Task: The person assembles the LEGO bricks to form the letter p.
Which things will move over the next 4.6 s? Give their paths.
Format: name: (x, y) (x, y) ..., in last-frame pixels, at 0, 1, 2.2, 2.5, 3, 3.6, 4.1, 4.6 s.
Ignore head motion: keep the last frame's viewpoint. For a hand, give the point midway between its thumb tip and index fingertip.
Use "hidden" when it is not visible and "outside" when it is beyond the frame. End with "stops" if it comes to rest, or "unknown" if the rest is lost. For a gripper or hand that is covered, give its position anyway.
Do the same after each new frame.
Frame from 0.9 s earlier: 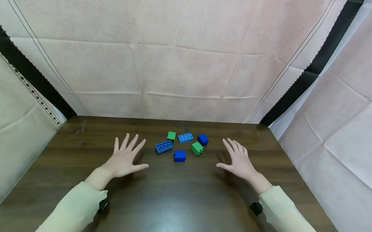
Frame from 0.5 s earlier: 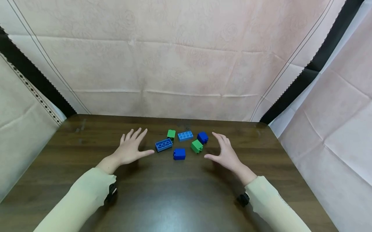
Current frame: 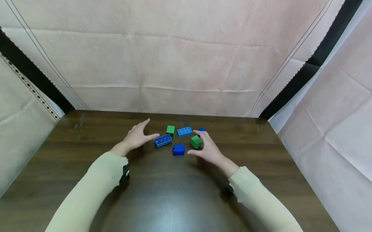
green square LEGO brick: (170, 130) (170, 130) (166, 126) (165, 124) (162, 124) (159, 129) (161, 137) (162, 146)
dark blue square LEGO brick: (179, 150) (179, 150) (180, 150) (179, 150) (179, 152) (182, 153) (184, 154) (187, 157)
left hand: (153, 126) (170, 125) (164, 126) (162, 123) (159, 124) (156, 130) (158, 137) (159, 146)
right hand: (190, 141) (176, 146) (177, 149) (177, 149) (177, 151) (181, 152) (183, 154) (186, 156)

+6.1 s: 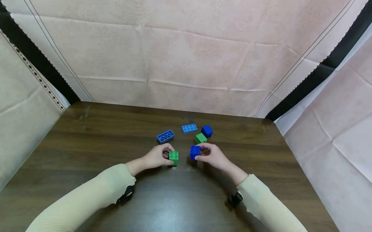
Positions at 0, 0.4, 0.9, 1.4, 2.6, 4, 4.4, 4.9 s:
dark blue square LEGO brick: (195, 153) (194, 151) (186, 147) (179, 150) (176, 155) stops
right hand: (194, 152) (193, 151) (185, 147) (178, 149) (174, 155) stops

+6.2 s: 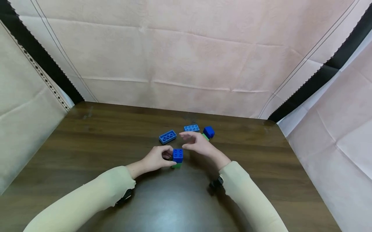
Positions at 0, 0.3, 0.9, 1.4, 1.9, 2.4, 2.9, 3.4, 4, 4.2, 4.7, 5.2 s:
light blue long LEGO brick: (168, 137) (168, 137) (168, 137) (169, 137) (173, 137) (175, 133) (180, 133) (185, 133) (191, 133) (190, 134) (192, 138) (190, 142)
right hand: (179, 140) (175, 134) (169, 135) (168, 136) (172, 137) (173, 132) (177, 133) (181, 132) (189, 133) (188, 135) (189, 137) (187, 141)

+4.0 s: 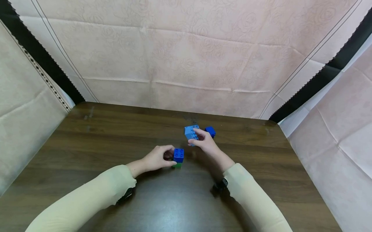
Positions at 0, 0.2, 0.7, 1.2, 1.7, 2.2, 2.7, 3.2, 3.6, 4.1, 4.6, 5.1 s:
light blue long LEGO brick: (191, 134) (191, 135) (192, 139) (191, 143) (187, 147) stops
right hand: (189, 134) (189, 135) (190, 138) (187, 142) (183, 147) stops

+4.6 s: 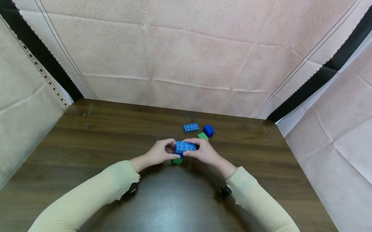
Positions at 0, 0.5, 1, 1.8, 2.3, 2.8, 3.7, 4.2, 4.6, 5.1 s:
right hand: (181, 147) (180, 147) (180, 148) (177, 147) (182, 148) (181, 146) (205, 134) (203, 138) (204, 138) (206, 136)

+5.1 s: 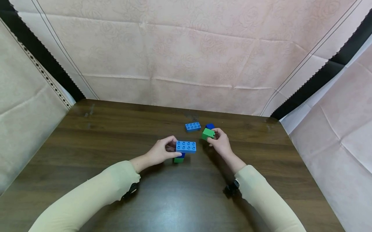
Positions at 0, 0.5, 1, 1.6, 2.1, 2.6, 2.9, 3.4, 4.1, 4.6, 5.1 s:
green square LEGO brick: (208, 134) (206, 135) (206, 134) (205, 134) (200, 131) (191, 132) (188, 134) (186, 138) (184, 142) stops
right hand: (208, 135) (205, 135) (204, 134) (201, 132) (197, 130) (188, 131) (185, 134) (183, 138) (181, 141) (179, 140) (178, 140)

